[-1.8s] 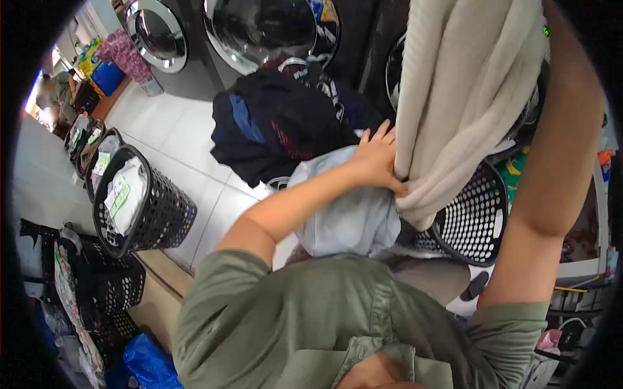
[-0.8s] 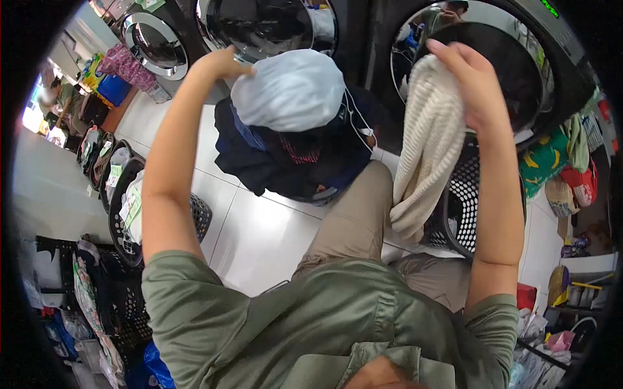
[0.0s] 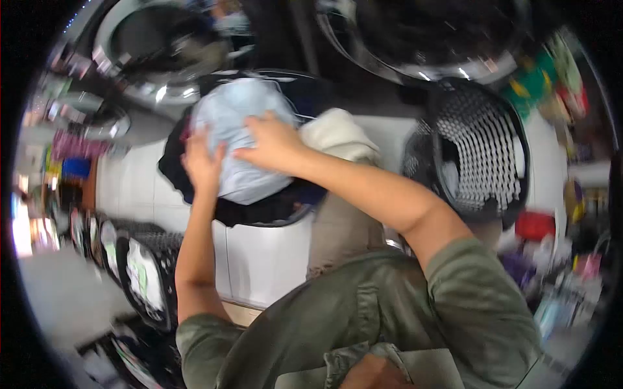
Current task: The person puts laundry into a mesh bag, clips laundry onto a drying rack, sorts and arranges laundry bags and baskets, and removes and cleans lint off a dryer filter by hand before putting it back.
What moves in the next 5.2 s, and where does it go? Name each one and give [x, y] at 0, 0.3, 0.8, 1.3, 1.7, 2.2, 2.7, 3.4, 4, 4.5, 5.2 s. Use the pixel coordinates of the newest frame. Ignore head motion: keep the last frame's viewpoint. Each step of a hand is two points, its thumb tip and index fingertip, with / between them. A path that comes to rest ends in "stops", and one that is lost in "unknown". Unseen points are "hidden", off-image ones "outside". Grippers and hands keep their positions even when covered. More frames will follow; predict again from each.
white mesh drawstring bag: [450, 177] [450, 177] [449, 179] [461, 154] [529, 128] [517, 130] [555, 137] [520, 144] [490, 114] [397, 102] [358, 130]
bunch of dark socks: hidden [497, 174] [497, 174] [497, 174] [497, 174] [497, 174] [497, 174] [497, 174] [497, 174] [497, 174] [439, 145]
left hand: [224, 143]/[206, 125] [363, 258]/[362, 215] [395, 168]/[380, 151] [429, 149]/[430, 128] [478, 103]/[477, 99] [448, 42]/[452, 37] [497, 89]/[497, 98] [489, 134]/[487, 113] [407, 72]/[424, 67] [387, 96]/[388, 78] [350, 112]/[356, 118]
right hand: [238, 154]/[242, 123] [273, 315]/[248, 237] [457, 163]/[459, 163] [459, 149]/[457, 151] [546, 127]/[537, 114] [517, 131]/[508, 127] [561, 85]/[534, 69] [495, 130]/[486, 115] [504, 84]/[506, 79] [451, 152]/[444, 135] [431, 177]/[432, 170]

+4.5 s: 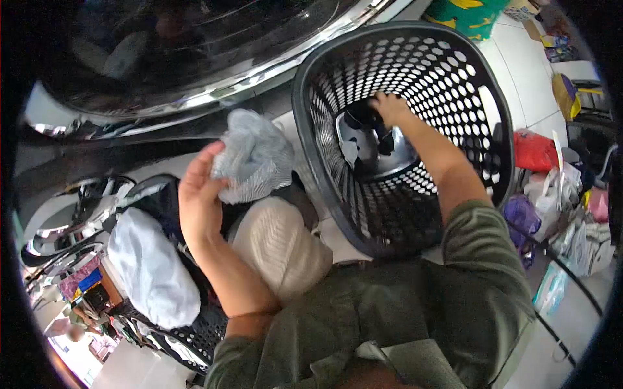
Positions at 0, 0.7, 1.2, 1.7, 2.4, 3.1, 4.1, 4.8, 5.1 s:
white mesh drawstring bag: [253, 156] [257, 168] [258, 163] [258, 251] [294, 335] outside [228, 354] outside outside
bunch of dark socks: [366, 122] [362, 157] [362, 163] [447, 178] [310, 249] hidden hidden hidden hidden
left hand: [222, 184]/[215, 147] [222, 183]/[234, 182] [236, 173]/[236, 154] [237, 264]/[231, 230] [300, 373]/[289, 382] unknown
right hand: [390, 125]/[374, 103] [379, 158]/[377, 147] [371, 160]/[378, 154] [472, 226]/[443, 180] [300, 279]/[276, 264] outside [268, 323]/[258, 327] unknown

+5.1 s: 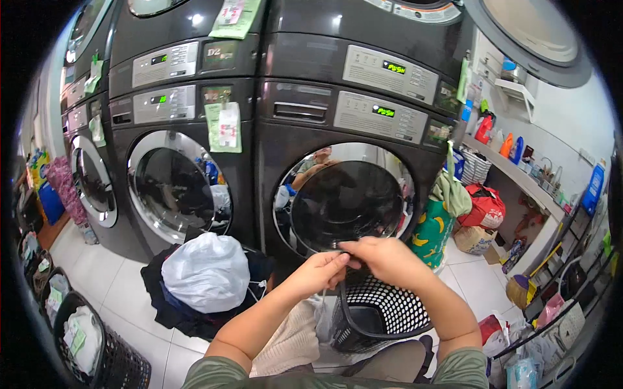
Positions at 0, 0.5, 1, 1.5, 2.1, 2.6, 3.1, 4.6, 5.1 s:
white mesh drawstring bag: [326, 313] [315, 330] [302, 336] [305, 331] [338, 302] [317, 281] [307, 268] [223, 278] [223, 278]
left hand: [349, 255]/[355, 266] [339, 250]/[344, 250] [336, 258]/[338, 242] [332, 330]/[333, 290] [329, 261]/[341, 258] [296, 258]/[315, 253] [275, 263]/[313, 271] [215, 236]/[208, 230] [350, 293]/[334, 288]
right hand: [362, 257]/[349, 245] [347, 254]/[349, 259] [341, 239]/[343, 247] [433, 30]/[416, 31] [398, 192]/[397, 164] [344, 292]/[347, 281] [290, 226]/[287, 216] [358, 327]/[356, 323] [390, 322]/[394, 307]

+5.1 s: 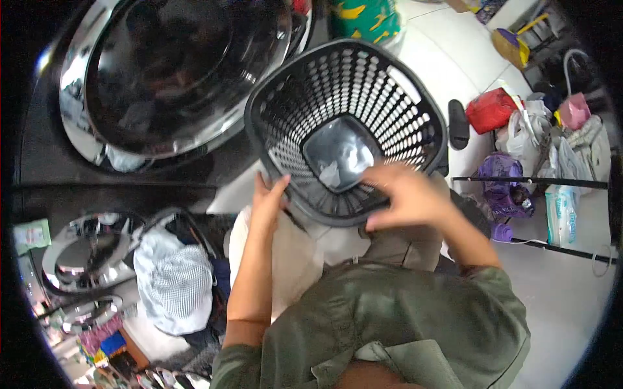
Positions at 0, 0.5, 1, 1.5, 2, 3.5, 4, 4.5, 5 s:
cream knitted cloth: [282, 258] [282, 258] [282, 258] [282, 258] [274, 245] [285, 168] outside hidden hidden
black perforated laundry basket: [346, 131] [459, 78] [462, 43] [452, 60] stops
left hand: [287, 177]/[268, 172] [434, 81]/[414, 54] [247, 160]/[243, 145] [195, 92]/[194, 41] [260, 247]/[238, 240] [260, 164]/[248, 151] unknown
right hand: [374, 220]/[368, 178] [474, 165]/[476, 160] [464, 53]/[467, 45] outside [369, 213]/[371, 198] [385, 157]/[392, 146] unknown

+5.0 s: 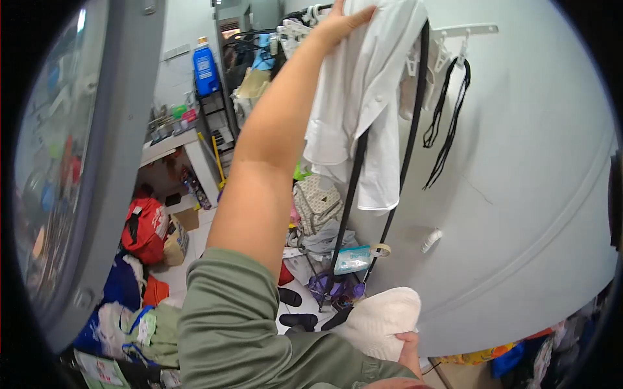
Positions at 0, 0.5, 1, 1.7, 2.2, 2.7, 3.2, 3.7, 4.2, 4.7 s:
cream knitted cloth: [382, 323] [389, 305] [386, 311] [382, 304] [381, 305] [385, 311] [383, 317] [381, 314] [426, 249] [379, 247]
white button-up shirt: [365, 97] [346, 69] [333, 83] [305, 75] [326, 84] [311, 106] stops
white clip hanger with black laces: [453, 31] [453, 31] [453, 31] [453, 31] [453, 31] [370, 51] [368, 51] [392, 41] hidden hidden
left hand: [370, 11]/outside outside [338, 5]/outside outside [345, 50]/[347, 39] [342, 61]/[346, 40] [359, 68]/[347, 61] [349, 39]/[353, 31] [333, 283]/[351, 251] [269, 201]/[270, 192]
right hand: [397, 337]/[386, 314] [399, 317]/[397, 300] [390, 319]/[388, 306] [388, 310]/[383, 300] [388, 310]/[384, 300] [392, 316]/[388, 305] [391, 326]/[388, 312] [388, 320]/[391, 307] [492, 220]/[474, 195] [493, 249]/[485, 239]

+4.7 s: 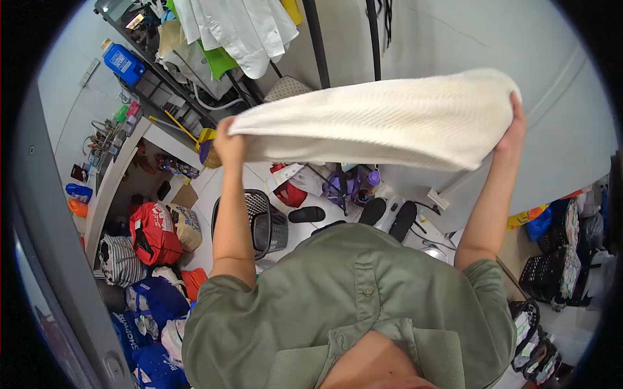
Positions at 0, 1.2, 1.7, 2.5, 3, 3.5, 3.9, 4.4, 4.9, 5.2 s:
cream knitted cloth: [380, 122] [260, 68] [239, 67] [182, 154] [274, 157] [274, 111] [258, 81] [220, 57] [232, 120] [243, 150]
left hand: [237, 127]/[234, 118] outside outside [119, 61]/[128, 59] [234, 135]/[241, 114] [242, 67]/[240, 53] [198, 61]/[217, 46] [176, 9]/[196, 5] [151, 115]/[170, 79] [165, 139]/[180, 116]
right hand: [510, 95]/[496, 86] [251, 17]/outside outside [328, 165]/[309, 177] [261, 147]/[261, 124] [249, 67]/[245, 48] outside outside [265, 45]/[244, 63] [224, 77]/[219, 77]

